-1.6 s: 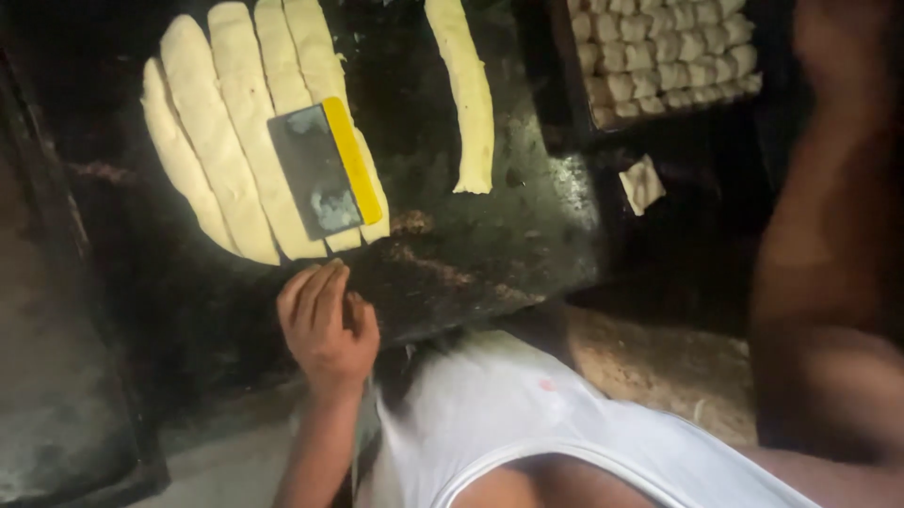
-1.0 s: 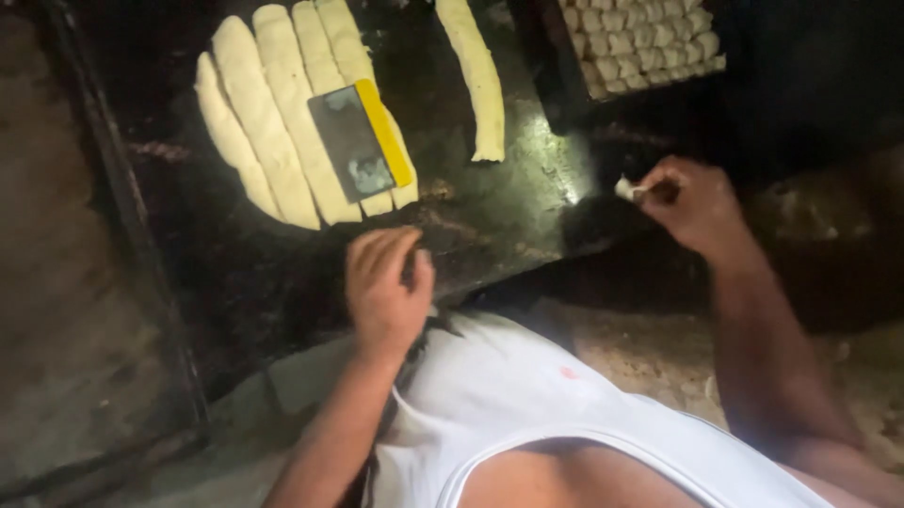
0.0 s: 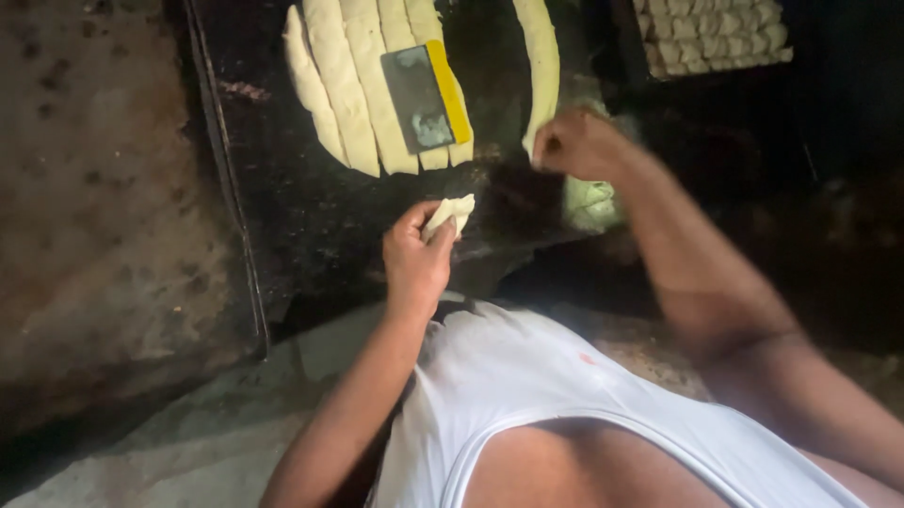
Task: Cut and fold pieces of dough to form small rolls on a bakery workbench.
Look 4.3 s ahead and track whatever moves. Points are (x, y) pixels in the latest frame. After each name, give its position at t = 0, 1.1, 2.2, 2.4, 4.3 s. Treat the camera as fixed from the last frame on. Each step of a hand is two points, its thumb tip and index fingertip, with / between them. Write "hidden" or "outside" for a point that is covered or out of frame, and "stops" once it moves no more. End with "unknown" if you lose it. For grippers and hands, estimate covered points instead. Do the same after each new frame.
small dough piece: (449, 214) (486, 226) (487, 227) (502, 225) hidden
left hand: (453, 218)/(452, 207) (478, 225)/(477, 215) (483, 237)/(483, 203) (467, 226)/(439, 169) (408, 195)/(402, 176)
right hand: (543, 165)/(536, 160) (505, 230)/(500, 210) (494, 221)/(477, 191) (514, 213)/(510, 173) unknown

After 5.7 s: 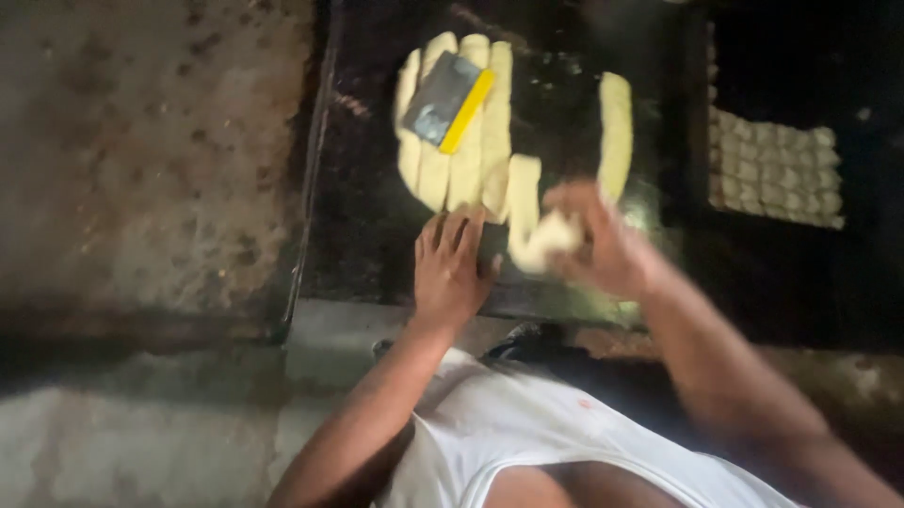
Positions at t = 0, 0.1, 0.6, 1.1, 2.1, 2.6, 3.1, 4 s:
long dough strip: (528, 243) (531, 302) (662, 278) (640, 269) (675, 268) (673, 273) (668, 274) (603, 274)
left hand: (488, 252)/(482, 215) (493, 251)/(500, 215) (592, 278)/(584, 268) (601, 274)/(601, 256) (592, 273)/(582, 243) (580, 273)/(572, 240) (547, 271)/(547, 254) (481, 262)/(484, 242)
right hand: (548, 244)/(559, 190) (567, 302)/(574, 251) (781, 272)/(797, 255) (715, 279)/(728, 252) (643, 294)/(655, 257) (595, 308)/(604, 263) (557, 316)/(566, 268) (515, 133)/(522, 120)

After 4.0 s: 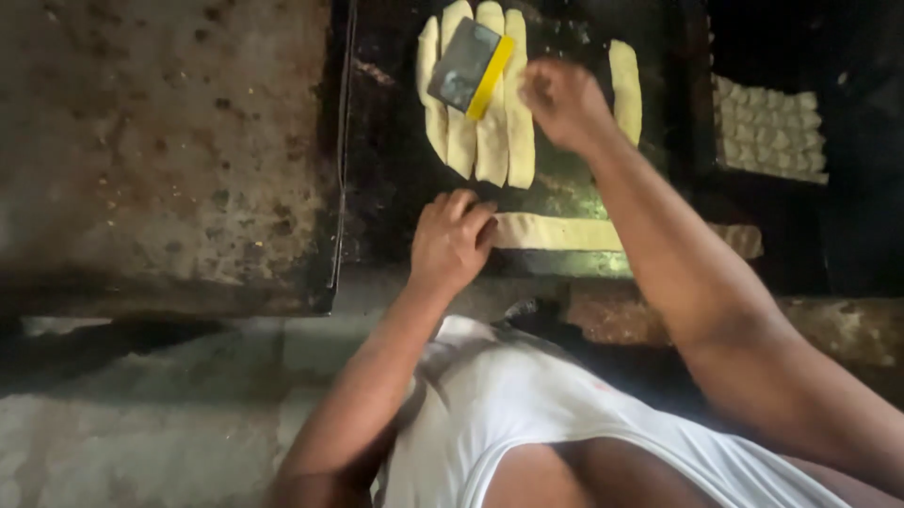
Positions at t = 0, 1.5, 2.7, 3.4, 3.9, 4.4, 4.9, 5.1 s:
dough scraper with yellow handle: (470, 68) (587, 234) (767, 211) (662, 113) (494, 97) stops
long dough strip: (607, 236) (549, 233) hidden hidden hidden hidden hidden hidden
small dough piece: hidden hidden (513, 221) (513, 221) (498, 221) (482, 222) (480, 216) (509, 225)
left hand: (486, 225)/(488, 204) (475, 225)/(470, 221) (489, 210)/(483, 200) (495, 207)/(490, 200) (482, 201)/(478, 193) (485, 220)/(494, 214) (489, 223)/(491, 218) (507, 233)/(513, 221)
right hand: (518, 94)/(525, 82) (591, 218)/(593, 194) (757, 200)/(791, 201) (670, 88)/(691, 82) (512, 225)/(516, 210) (552, 199)/(553, 195) (584, 183)/(581, 177) (549, 247)/(538, 235)

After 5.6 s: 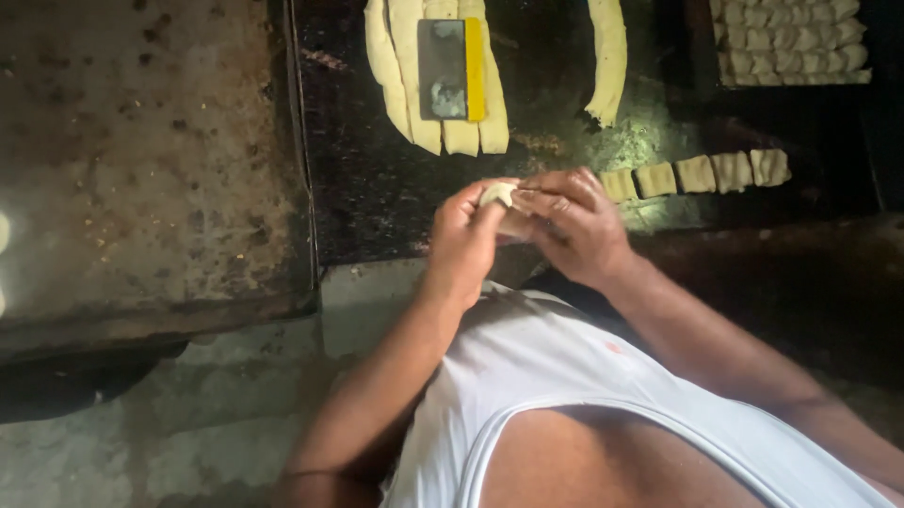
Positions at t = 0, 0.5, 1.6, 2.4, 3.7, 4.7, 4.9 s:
small dough piece: (500, 199) (525, 195) (521, 201) (535, 164) (745, 16) (753, 25) hidden
left hand: (507, 203)/(522, 194) (527, 220)/(516, 221) (523, 209)/(533, 194) (490, 203)/(464, 149) (467, 176)/(459, 155) (465, 170)/(458, 154) (461, 167)/(455, 152)
right hand: (521, 217)/(524, 194) (542, 190)/(527, 167) (538, 241)/(541, 221) (553, 145)/(565, 106) (779, 17)/outside (764, 8)/(771, 9) outside

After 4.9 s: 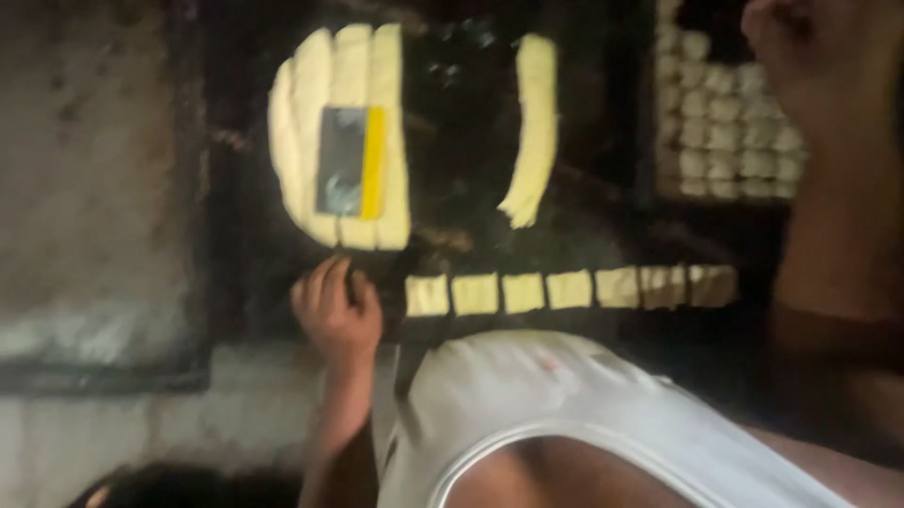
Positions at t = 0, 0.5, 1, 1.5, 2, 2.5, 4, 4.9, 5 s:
small dough piece: (427, 295) (448, 285) (411, 267) (376, 292) (424, 288) (431, 309) (447, 263) (535, 271) (529, 261)
left hand: (355, 269)/(345, 258) (393, 279)/(379, 266) (427, 261)/(427, 246) (386, 293)/(382, 269) (425, 286)/(425, 271) (435, 302)/(447, 290) (438, 259)/(439, 230) (518, 261)/(521, 239) (525, 269)/(519, 235)
right hand: (753, 23)/(749, 17) (481, 276)/(480, 260) (500, 239)/(500, 232) (563, 183)/(566, 170) (499, 315)/(483, 300) (446, 296)/(438, 282) (498, 325)/(486, 316) (542, 265)/(536, 248) (543, 271)/(530, 243)

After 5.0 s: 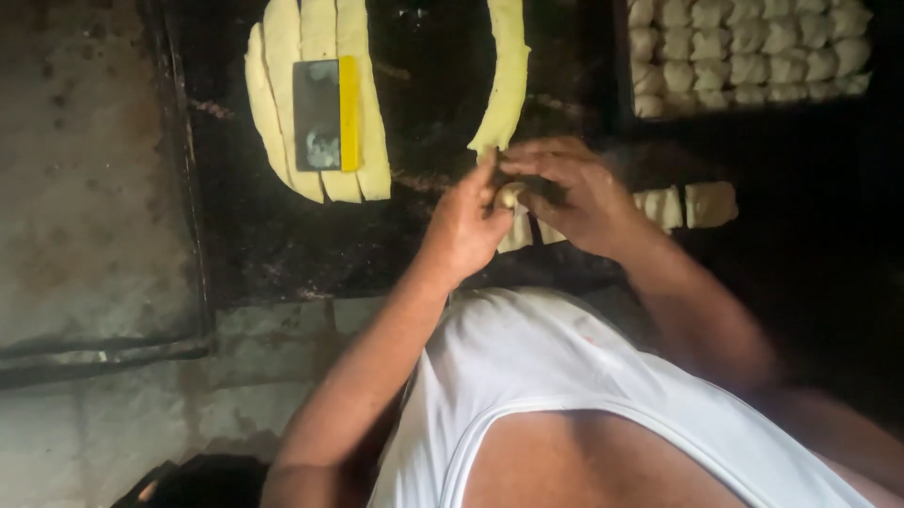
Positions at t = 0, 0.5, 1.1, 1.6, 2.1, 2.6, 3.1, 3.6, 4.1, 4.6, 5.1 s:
small dough piece: (513, 196) (548, 175) outside outside hidden hidden hidden hidden hidden hidden hidden
small dough piece: (516, 233) (516, 233) (516, 233) (516, 233) (516, 233) (466, 227) (413, 217) (426, 236) (453, 223) (443, 217) (476, 198)
left hand: (511, 207)/(503, 171) (471, 195)/(453, 144) (441, 176)/(422, 136) (439, 177)/(429, 154) (460, 193)/(453, 173) (474, 246)/(456, 230) (423, 213)/(422, 200) (440, 222)/(448, 208) (453, 225)/(452, 206) (454, 222)/(441, 225) (483, 221)/(460, 186)
right hand: (526, 203)/(509, 172) (571, 156)/(565, 127) outside outside outside (511, 165)/(508, 149) (488, 240)/(477, 234) (465, 223)/(452, 199) (480, 198)/(469, 181) (574, 224)/(550, 205) (488, 184)/(487, 171)

